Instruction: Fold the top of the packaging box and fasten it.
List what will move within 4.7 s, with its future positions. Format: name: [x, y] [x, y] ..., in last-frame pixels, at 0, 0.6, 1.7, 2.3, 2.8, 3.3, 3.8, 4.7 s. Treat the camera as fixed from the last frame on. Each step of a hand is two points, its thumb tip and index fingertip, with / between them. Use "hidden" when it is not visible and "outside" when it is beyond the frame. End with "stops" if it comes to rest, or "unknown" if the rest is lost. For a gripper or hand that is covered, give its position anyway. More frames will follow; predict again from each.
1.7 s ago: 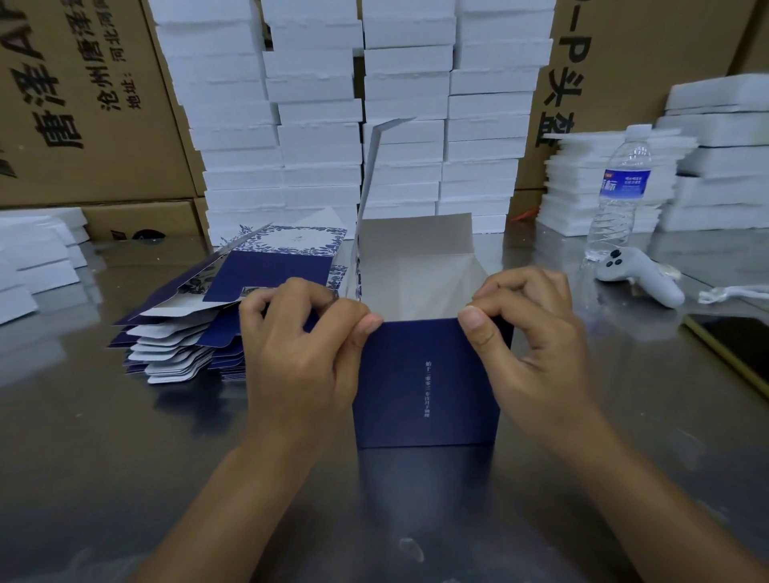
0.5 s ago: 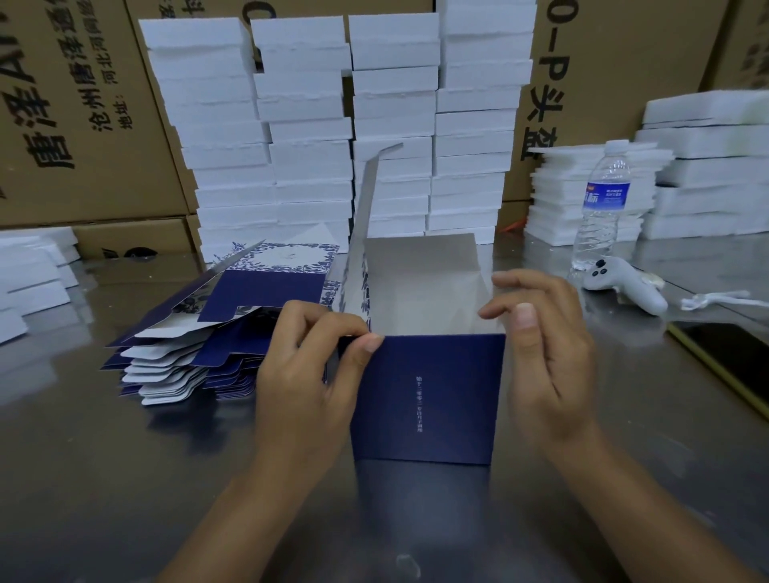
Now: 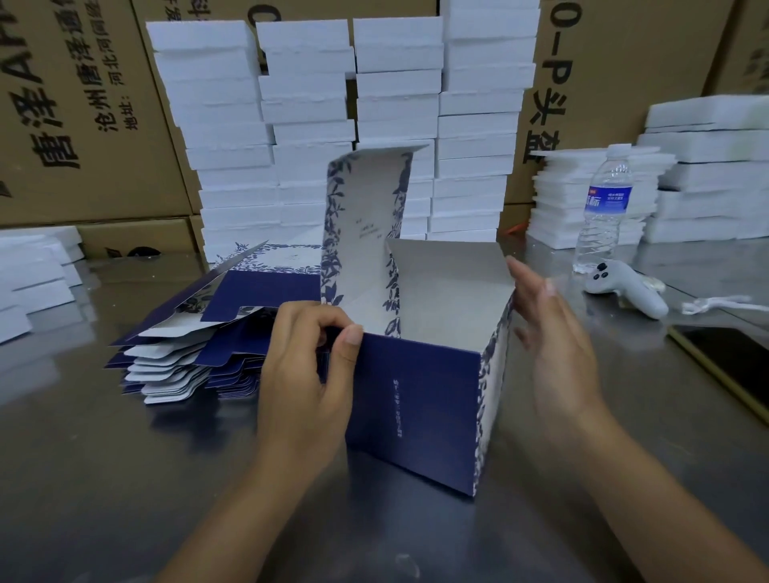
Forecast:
navy and white floral packaging box: [415, 367] [411, 381] [423, 388] [421, 388] [428, 392] [433, 388] [433, 390] [450, 388]
left hand: [349, 322]/[353, 327] [341, 313]/[339, 278] [342, 305]/[339, 270] [341, 307]/[342, 264] [353, 311]/[355, 274] [352, 307]/[363, 271] [354, 304]/[365, 268] [359, 300]/[374, 293]
right hand: [542, 277]/[506, 257] [462, 294]/[459, 276] [432, 280]/[471, 302] [439, 288]/[480, 311] [462, 301]/[480, 330] [480, 320]/[541, 348] [492, 335]/[546, 351] [420, 237]/[417, 270]

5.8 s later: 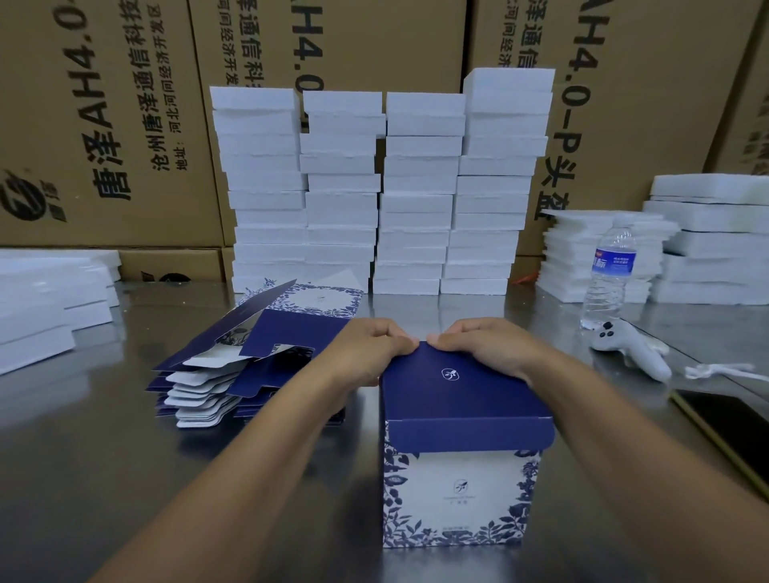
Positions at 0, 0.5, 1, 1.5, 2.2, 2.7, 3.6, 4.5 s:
navy and white floral packaging box: [461, 442] [457, 441] [458, 443] [459, 444] [464, 437] [447, 399] [441, 389] [442, 388]
left hand: [416, 339]/[414, 347] [409, 330]/[408, 352] [399, 336]/[395, 358] [395, 333]/[399, 360] [417, 332]/[415, 338] [430, 369]/[435, 368] [415, 361]/[419, 361] [404, 360]/[411, 361]
right hand: [421, 337]/[430, 350] [457, 339]/[449, 356] [465, 334]/[462, 354] [486, 339]/[480, 367] [460, 427]/[467, 401] [444, 375]/[442, 365] [455, 362]/[454, 351] [471, 361]/[467, 359]

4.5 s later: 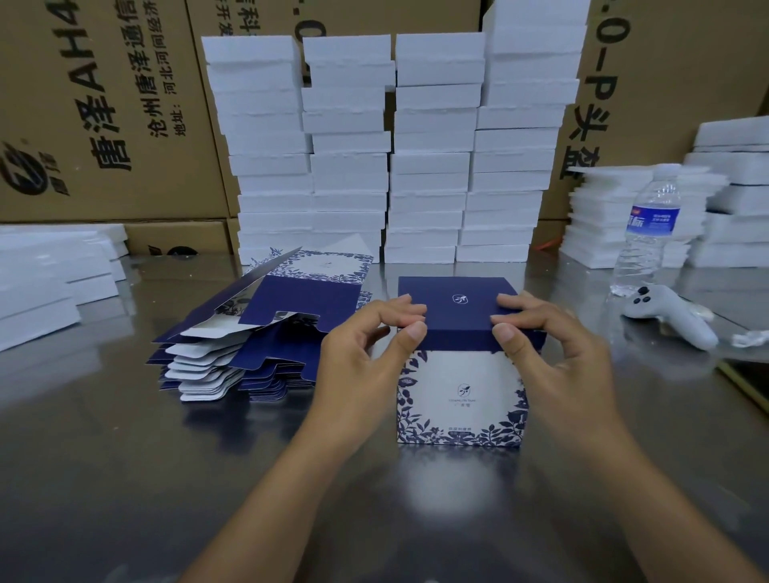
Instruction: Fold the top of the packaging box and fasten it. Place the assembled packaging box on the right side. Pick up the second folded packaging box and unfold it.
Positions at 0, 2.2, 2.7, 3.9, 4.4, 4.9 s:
navy and white floral packaging box: [463, 358] hidden hidden [522, 233] stops
navy and white floral packaging box: [286, 286] [286, 286] [286, 286] hidden [472, 311] [466, 334]

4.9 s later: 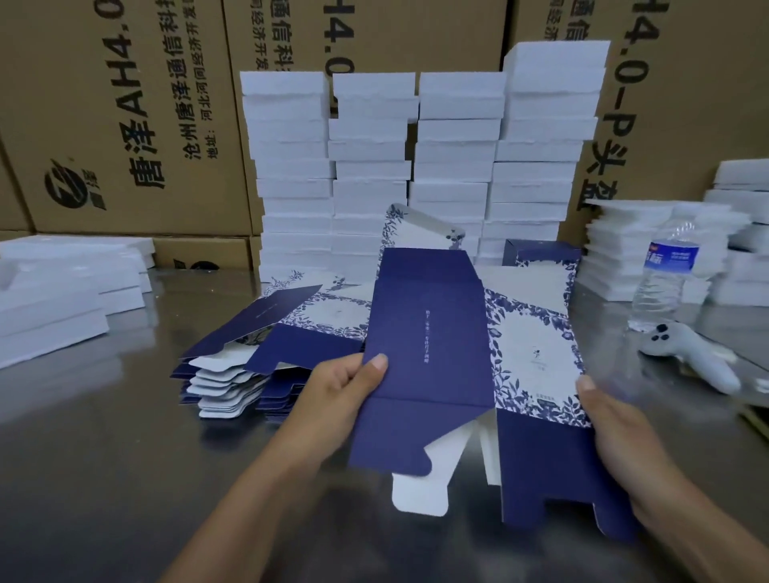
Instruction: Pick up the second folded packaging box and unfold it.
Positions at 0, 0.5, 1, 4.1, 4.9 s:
navy and white floral packaging box: [481, 367] [471, 370] [473, 406] [489, 417] [471, 427]
left hand: [387, 357]/[399, 384] [370, 349]/[392, 380] [359, 340]/[381, 385] [431, 410]/[421, 361] [350, 337]/[373, 370]
right hand: [572, 377]/[542, 398] [566, 372]/[533, 393] [568, 370]/[535, 393] [556, 383]/[517, 391] [566, 367]/[536, 386]

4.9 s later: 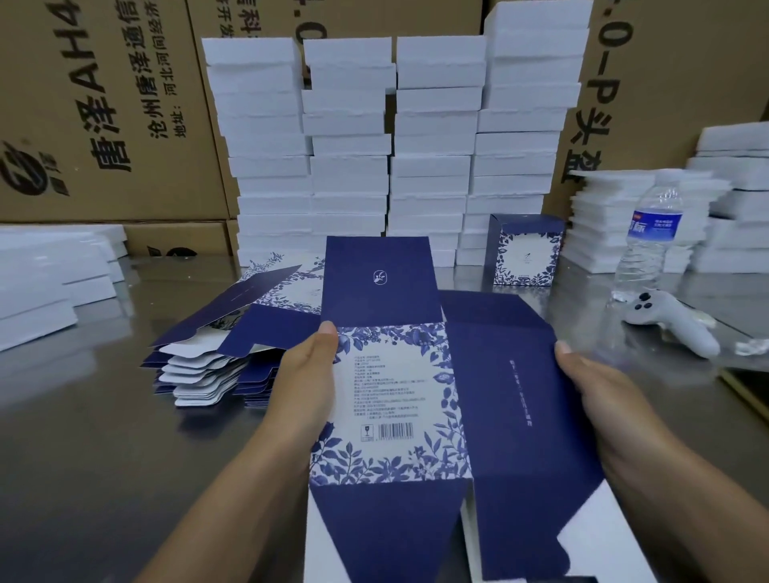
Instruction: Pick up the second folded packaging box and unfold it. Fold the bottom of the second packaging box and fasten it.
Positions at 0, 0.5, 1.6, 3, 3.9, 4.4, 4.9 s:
navy and white floral packaging box: [454, 403] [462, 396] [461, 363] [443, 334] [464, 343] [445, 338] [444, 342]
left hand: [327, 316]/[352, 350] [345, 322]/[345, 365] [335, 325]/[342, 365] [327, 323]/[352, 353] [399, 384]/[404, 324] [418, 384]/[395, 338] [384, 355]/[388, 377]
right hand: [550, 337]/[520, 358] [560, 340]/[529, 365] [564, 338]/[546, 372] [544, 354]/[537, 396] [487, 420]/[506, 322] [540, 369]/[514, 409] [488, 387]/[485, 355]

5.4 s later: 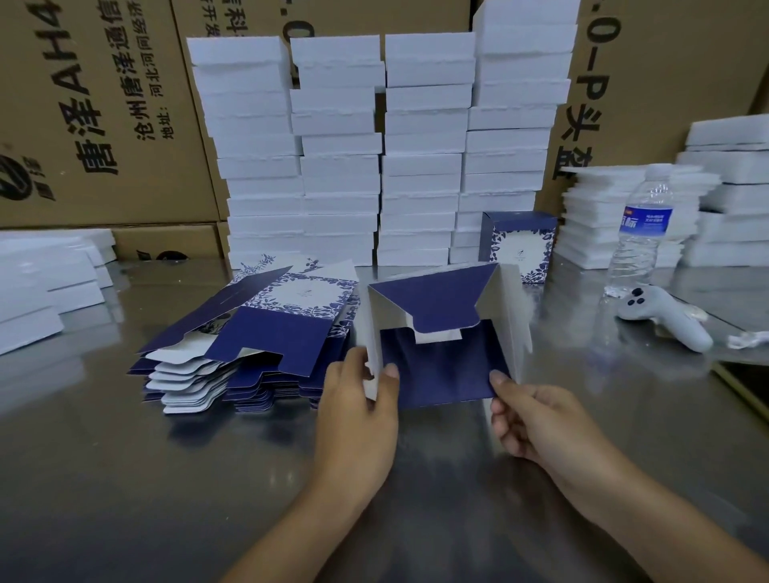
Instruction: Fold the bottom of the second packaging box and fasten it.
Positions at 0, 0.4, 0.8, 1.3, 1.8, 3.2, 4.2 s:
navy and white floral packaging box: [441, 337] [446, 333] [460, 337] [461, 338] [464, 338] [458, 344] [422, 359]
left hand: [389, 360]/[388, 361] [403, 383]/[392, 352] [428, 389]/[407, 368] [452, 398]/[420, 371] [453, 401]/[420, 372] [401, 368]/[385, 342] [410, 348]/[370, 302]
right hand: [488, 370]/[492, 413] [486, 368]/[493, 409] [471, 387]/[486, 422] [454, 398]/[479, 437] [447, 411]/[470, 440] [500, 362]/[523, 322] [489, 380]/[485, 366]

